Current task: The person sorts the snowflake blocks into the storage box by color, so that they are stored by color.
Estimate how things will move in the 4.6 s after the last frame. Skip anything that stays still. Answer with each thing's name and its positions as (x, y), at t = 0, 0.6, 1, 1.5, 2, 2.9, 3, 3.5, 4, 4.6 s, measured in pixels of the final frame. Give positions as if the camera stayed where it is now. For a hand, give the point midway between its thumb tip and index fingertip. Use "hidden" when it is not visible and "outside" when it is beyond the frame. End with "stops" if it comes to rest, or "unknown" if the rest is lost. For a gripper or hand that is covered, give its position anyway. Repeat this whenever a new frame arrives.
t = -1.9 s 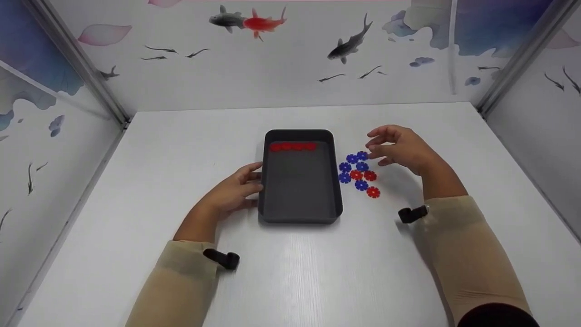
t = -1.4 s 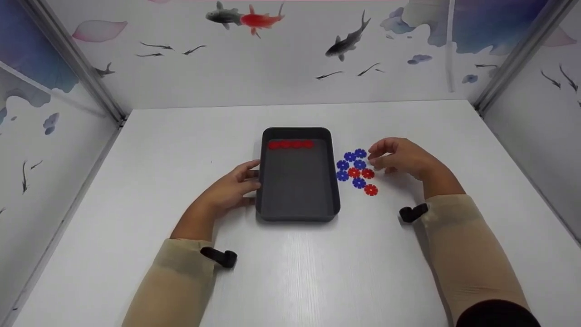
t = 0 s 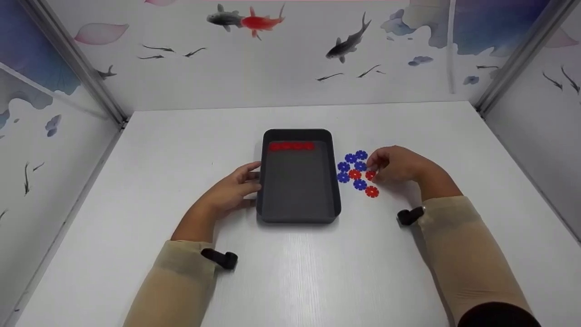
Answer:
red snowflake block: (370, 175) (373, 174) (374, 175) (365, 161) (332, 145) (278, 141) (276, 145) (273, 156) stops
right hand: (374, 175) (376, 174) (375, 176) (364, 164) (337, 142) (282, 137) (280, 141) (280, 152) (281, 152) (276, 129)

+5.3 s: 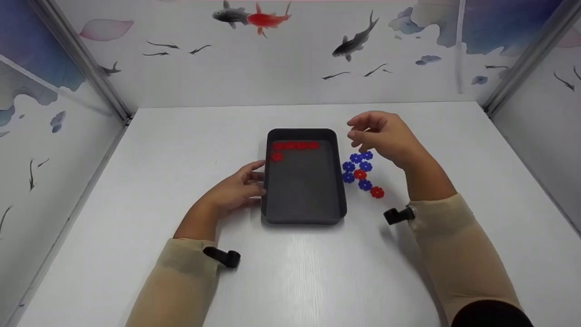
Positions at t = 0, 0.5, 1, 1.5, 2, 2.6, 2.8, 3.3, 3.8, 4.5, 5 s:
red snowflake block: (377, 193) (377, 193) (377, 193) (377, 193) (376, 192) (379, 191) (379, 189) (349, 158) (309, 142) (288, 146) (289, 154)
right hand: (351, 133) (372, 159) (382, 179) (380, 191) (383, 194) (384, 193) (383, 187) (352, 156) (314, 136) (292, 140) (294, 148)

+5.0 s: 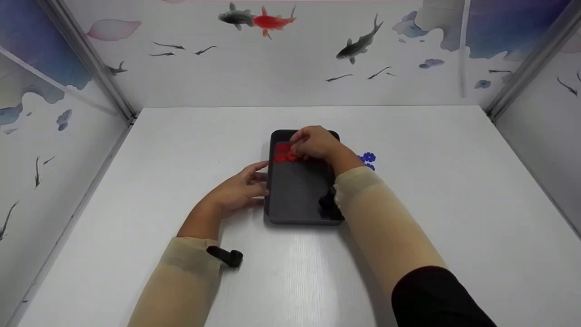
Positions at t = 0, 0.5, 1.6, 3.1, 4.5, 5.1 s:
right hand: (297, 149) (295, 142) (350, 139) (363, 177) (364, 179) (368, 178)

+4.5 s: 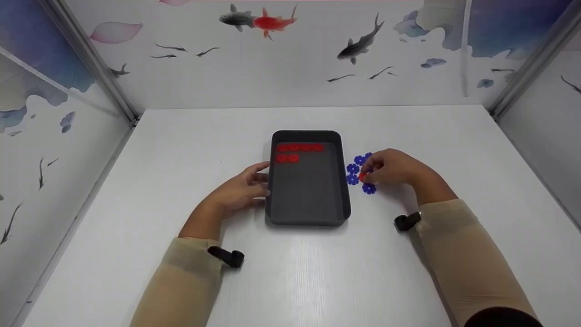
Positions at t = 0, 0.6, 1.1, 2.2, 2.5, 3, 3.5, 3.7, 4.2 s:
red snowflake block: (363, 177) (366, 177) (368, 179) (348, 152) (328, 145) (308, 139) (306, 151) (306, 155) (306, 157)
right hand: (366, 179) (370, 179) (375, 181) (352, 150) (333, 142) (311, 134) (310, 144) stops

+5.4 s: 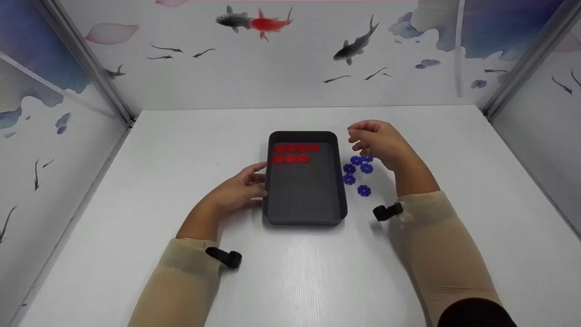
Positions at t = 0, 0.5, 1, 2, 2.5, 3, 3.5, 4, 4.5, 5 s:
blue snowflake block: (367, 158) (367, 158) (367, 158) (367, 158) (371, 150) (359, 136) (318, 138) (286, 145) (279, 165) (277, 175)
right hand: (352, 134) (374, 139) (374, 152) (372, 159) (376, 150) (362, 134) (324, 134) (291, 140) (283, 159) (284, 167)

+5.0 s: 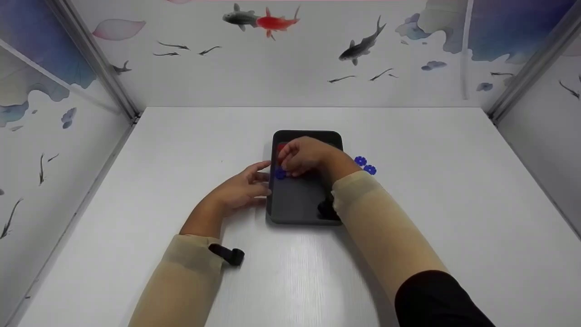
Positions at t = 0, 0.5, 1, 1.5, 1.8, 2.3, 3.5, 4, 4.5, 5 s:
blue snowflake block: (370, 170) (370, 170) (370, 170) (370, 170) (370, 170) (370, 170) (369, 169) (371, 170) (368, 165) (353, 155)
right hand: (288, 166) (287, 161) (289, 147) (321, 146) (342, 148) (369, 149) (374, 171) (376, 172) (373, 163) (357, 151)

